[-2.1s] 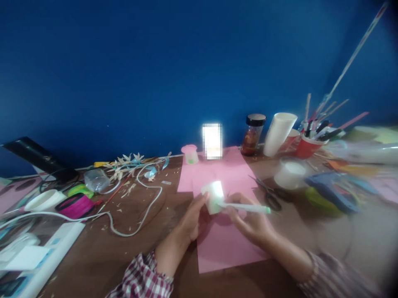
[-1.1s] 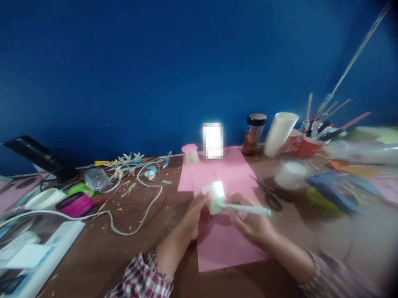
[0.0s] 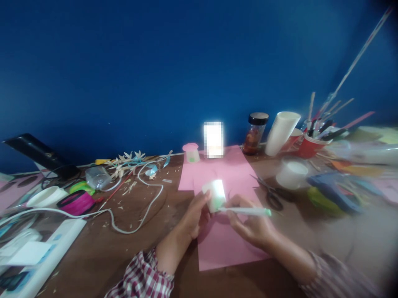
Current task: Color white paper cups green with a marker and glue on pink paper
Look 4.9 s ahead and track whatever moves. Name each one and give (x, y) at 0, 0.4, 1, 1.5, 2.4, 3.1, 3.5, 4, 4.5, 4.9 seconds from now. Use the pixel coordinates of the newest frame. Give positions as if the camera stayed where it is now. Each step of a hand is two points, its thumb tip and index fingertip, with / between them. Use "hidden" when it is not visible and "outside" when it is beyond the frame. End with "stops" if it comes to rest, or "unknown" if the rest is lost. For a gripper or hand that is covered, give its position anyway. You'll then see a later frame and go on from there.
green marker with white barrel: (246, 211) (246, 211) (246, 211) (248, 208) (247, 209) (250, 202) (248, 204) (248, 204) (247, 208) (250, 203)
right hand: (229, 210)/(226, 211) (230, 210)/(228, 212) (229, 210)/(227, 212) (230, 206)/(229, 207) (230, 208)/(229, 211) (233, 201)/(230, 201) (231, 203)/(229, 203) (231, 201)/(230, 203) (230, 204)/(230, 206) (235, 200)/(233, 202)

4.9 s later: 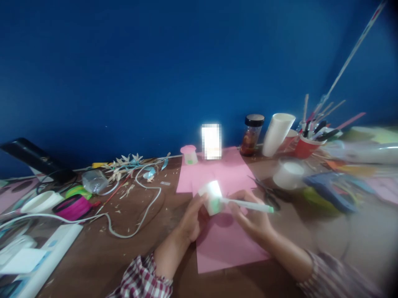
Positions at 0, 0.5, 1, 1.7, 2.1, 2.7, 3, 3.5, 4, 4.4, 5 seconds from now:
right hand: (232, 202)/(230, 203) (232, 202)/(231, 203) (228, 209)/(229, 212) (228, 207)/(228, 210) (229, 205)/(227, 205) (228, 209)/(226, 210) stops

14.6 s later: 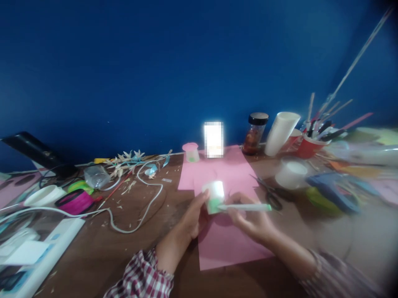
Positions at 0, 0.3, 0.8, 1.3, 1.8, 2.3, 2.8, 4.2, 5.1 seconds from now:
green marker with white barrel: (246, 207) (246, 209) (247, 207) (247, 206) (247, 206) (251, 200) (248, 189) (247, 189) (243, 190)
right hand: (230, 207)/(228, 209) (228, 210)/(227, 211) (230, 208)/(230, 210) (231, 207)/(232, 210) (230, 207)/(231, 209) (234, 199)/(235, 203) (239, 184)/(239, 191) (238, 184)/(239, 192) (237, 186)/(233, 192)

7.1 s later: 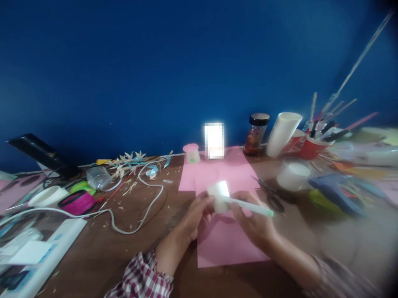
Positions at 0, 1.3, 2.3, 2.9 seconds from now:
white paper cup partly colored green: (220, 196) (233, 200) (227, 192) (222, 197)
green marker with white barrel: (248, 205) (261, 181) (260, 186) (254, 188)
left hand: (215, 195)/(216, 191) (237, 207)/(231, 192) (224, 195)/(225, 184) (218, 193)/(224, 190)
right hand: (233, 203)/(232, 202) (253, 180)/(251, 181) (250, 183)/(247, 184) (243, 186)/(240, 188)

